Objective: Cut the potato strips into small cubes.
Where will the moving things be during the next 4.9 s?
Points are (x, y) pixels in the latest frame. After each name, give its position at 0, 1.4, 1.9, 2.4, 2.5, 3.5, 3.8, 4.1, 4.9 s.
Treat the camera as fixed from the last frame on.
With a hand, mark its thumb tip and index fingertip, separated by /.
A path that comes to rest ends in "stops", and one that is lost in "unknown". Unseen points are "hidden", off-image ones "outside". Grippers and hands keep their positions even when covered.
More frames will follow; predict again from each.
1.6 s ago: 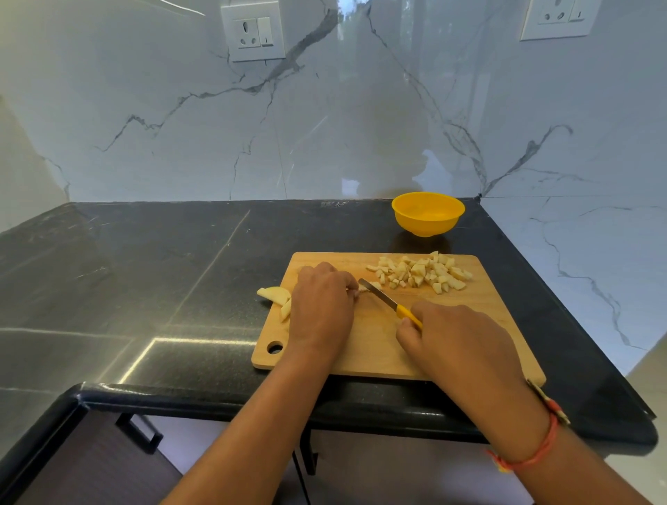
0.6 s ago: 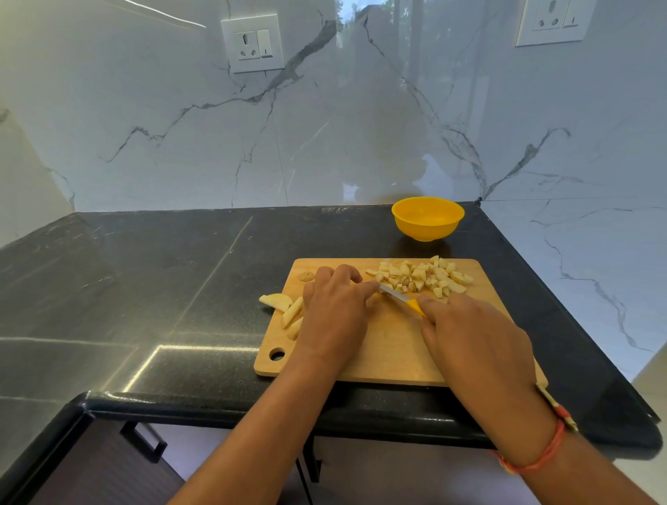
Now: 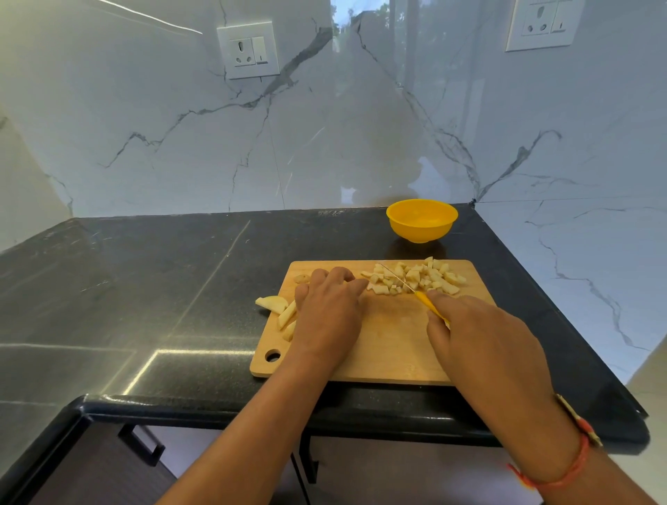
knife with yellow handle: (417, 293) (396, 300) (395, 302) (401, 296) (402, 296) (401, 313) (418, 326) (405, 308) (413, 316)
potato strip: (289, 331) (289, 331) (301, 321) (330, 320) (347, 313) (365, 297) stops
left hand: (355, 289)/(369, 274) (308, 275)/(315, 273) (309, 323)/(306, 311) (337, 317)/(332, 314) (359, 307)/(356, 302) (371, 290)/(365, 288) (370, 289)/(365, 286) (365, 292)/(361, 284) (364, 291)/(359, 285)
right hand: (429, 310)/(423, 285) (400, 309)/(398, 290) (399, 308)/(396, 294) (407, 303)/(404, 298) (408, 303)/(403, 294) (404, 316)/(401, 321) (424, 333)/(414, 318) (404, 317)/(399, 303) (413, 326)/(406, 312)

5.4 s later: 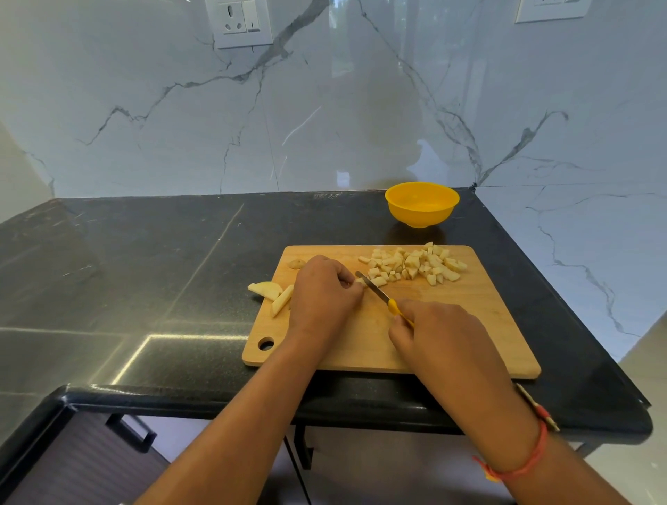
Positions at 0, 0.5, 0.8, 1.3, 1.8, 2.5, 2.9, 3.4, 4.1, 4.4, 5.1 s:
knife with yellow handle: (390, 302) (393, 296) (383, 297) (400, 308) (376, 297) (411, 280) (415, 280) (415, 281) (402, 290) stops
potato strip: (282, 299) (282, 299) (282, 299) (282, 299) (282, 299) (282, 299) (282, 299) (282, 299) (290, 279) (281, 290) (344, 284)
left hand: (362, 277)/(357, 279) (361, 277)/(355, 276) (356, 280)/(357, 278) (357, 278)/(355, 277) (352, 281)/(354, 281) (366, 283)/(354, 267) (376, 274)/(365, 257) (388, 289)/(370, 255) (305, 285)/(302, 274) (298, 299)/(289, 276) (350, 292)/(352, 275)
right hand: (390, 305)/(383, 297) (391, 305)/(385, 297) (382, 299)/(377, 301) (400, 319)/(393, 306) (375, 300)/(372, 307) (415, 289)/(412, 265) (419, 286)/(416, 266) (417, 287)/(419, 268) (406, 297)/(402, 275) stops

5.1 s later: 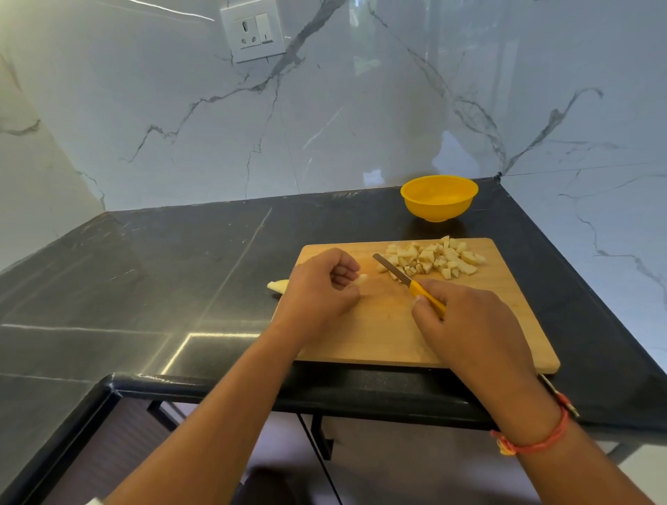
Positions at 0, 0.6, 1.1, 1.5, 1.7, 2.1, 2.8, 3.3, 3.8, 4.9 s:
knife with yellow handle: (412, 284) (414, 285) (412, 287) (413, 286) (415, 284) (410, 291) (411, 300) (408, 291) (406, 301) (417, 306)
potato strip: (356, 280) (365, 282) (341, 276) (356, 277) (374, 278) (374, 278) (375, 278) (375, 279) (371, 279) (369, 278)
left hand: (361, 288)/(363, 271) (368, 283)/(371, 267) (345, 276)/(351, 265) (359, 275)/(361, 261) (380, 277)/(380, 266) (374, 276)/(374, 274) (376, 275)/(375, 274) (371, 277)/(372, 270) (372, 276)/(370, 272) (373, 278)/(363, 271)
right hand: (414, 292)/(412, 270) (414, 293)/(411, 274) (414, 292)/(410, 272) (414, 292)/(410, 280) (414, 292)/(413, 267) (410, 296)/(404, 268) (412, 303)/(405, 288) (409, 297)/(406, 288) (411, 308)/(405, 295) (421, 315)/(414, 295)

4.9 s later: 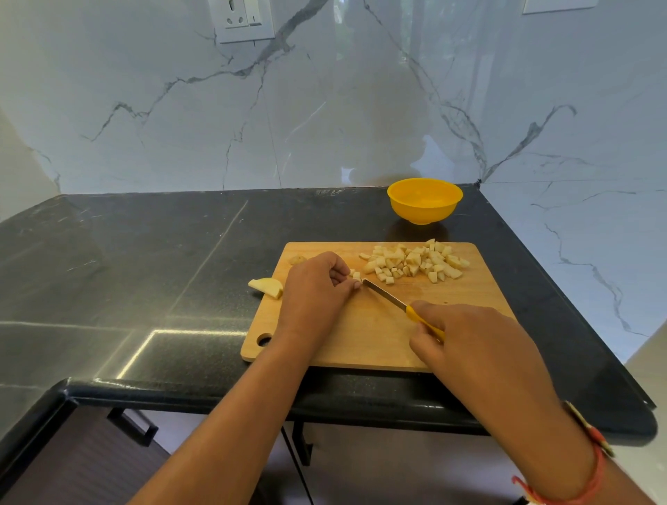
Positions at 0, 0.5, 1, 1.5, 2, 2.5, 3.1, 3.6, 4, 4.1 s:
knife with yellow handle: (407, 309) (380, 297) (398, 314) (378, 296) (383, 306) (396, 298) (404, 292) (389, 293) stops
potato strip: (328, 299) (328, 299) (328, 299) (328, 299) (328, 299) (328, 299) (328, 299) (328, 299) (342, 295) (350, 290)
left hand: (361, 279)/(351, 272) (349, 281)/(348, 271) (351, 280)/(346, 273) (346, 279)/(345, 271) (347, 279)/(344, 271) (333, 260)/(339, 257) (316, 252)/(323, 248) (327, 265)/(324, 267) (337, 287)/(336, 286) (347, 283)/(346, 278)
right hand: (412, 319)/(404, 299) (381, 301)/(375, 287) (404, 322)/(397, 309) (376, 303)/(370, 284) (388, 313)/(381, 303) (398, 312)/(393, 287) (409, 295)/(402, 275) (394, 298)/(389, 280) (395, 300)/(390, 290) (395, 300)/(389, 289)

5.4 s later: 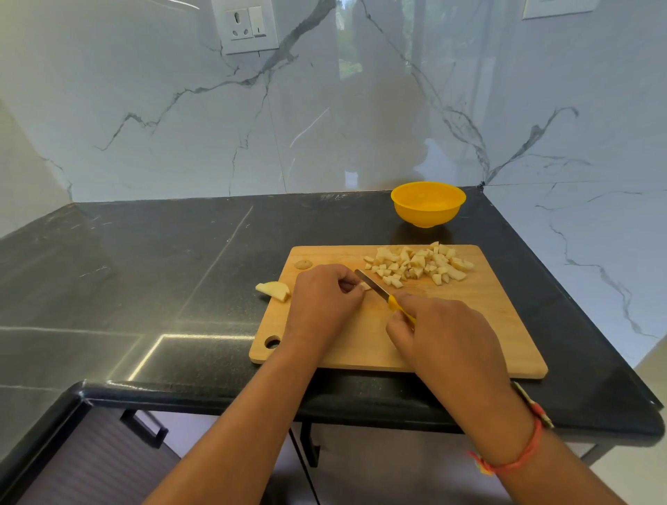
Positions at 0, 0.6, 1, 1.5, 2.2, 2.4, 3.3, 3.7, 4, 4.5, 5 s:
knife with yellow handle: (390, 299) (411, 308) (386, 301) (411, 320) (392, 308) (399, 318) (388, 316) (404, 289) (401, 303) (420, 313) (397, 297)
left hand: (362, 281)/(361, 278) (361, 280)/(362, 277) (356, 284)/(354, 271) (359, 283)/(352, 269) (356, 282)/(350, 271) (358, 282)/(351, 271) (323, 255)/(332, 249) (322, 253)/(328, 250) (321, 253)/(326, 249) (320, 254)/(324, 250) (294, 250)/(301, 259)
right hand: (393, 305)/(388, 292) (414, 321)/(407, 301) (388, 306)/(382, 295) (418, 329)/(410, 312) (395, 314)/(391, 302) (402, 325)/(398, 304) (396, 326)/(388, 302) (409, 296)/(403, 274) (407, 310)/(399, 289) (429, 317)/(419, 293) (405, 304)/(397, 279)

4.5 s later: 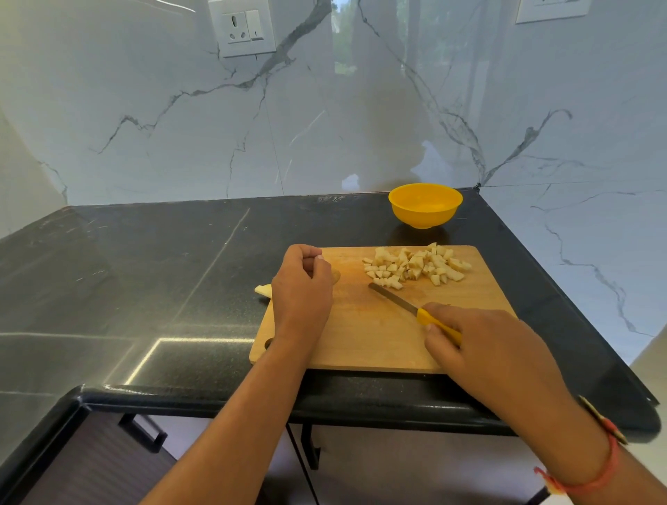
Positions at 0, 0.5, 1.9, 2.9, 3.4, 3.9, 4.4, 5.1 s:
knife with yellow handle: (419, 313) (396, 298) (396, 304) (392, 308) (423, 325) (420, 285) (419, 285) (408, 294)
small potato sliver: hidden (298, 303) (365, 297) (362, 295) (368, 292) hidden hidden hidden
potato wedge slice: (265, 291) (265, 291) (265, 291) (265, 291) (265, 291) (265, 291) (265, 291) (297, 290)
left hand: (319, 255)/(323, 252) (293, 252)/(301, 261) (365, 290)/(367, 286) (362, 290)/(357, 279) (363, 288)/(359, 280) (388, 288)/(374, 270) (355, 272)/(350, 252) (313, 299)/(307, 278)
right hand: (428, 318)/(418, 293) (404, 305)/(396, 280) (402, 310)/(395, 284) (397, 315)/(390, 292) (433, 334)/(420, 311) (422, 289)/(418, 266) (423, 293)/(417, 270) (415, 300)/(408, 276)

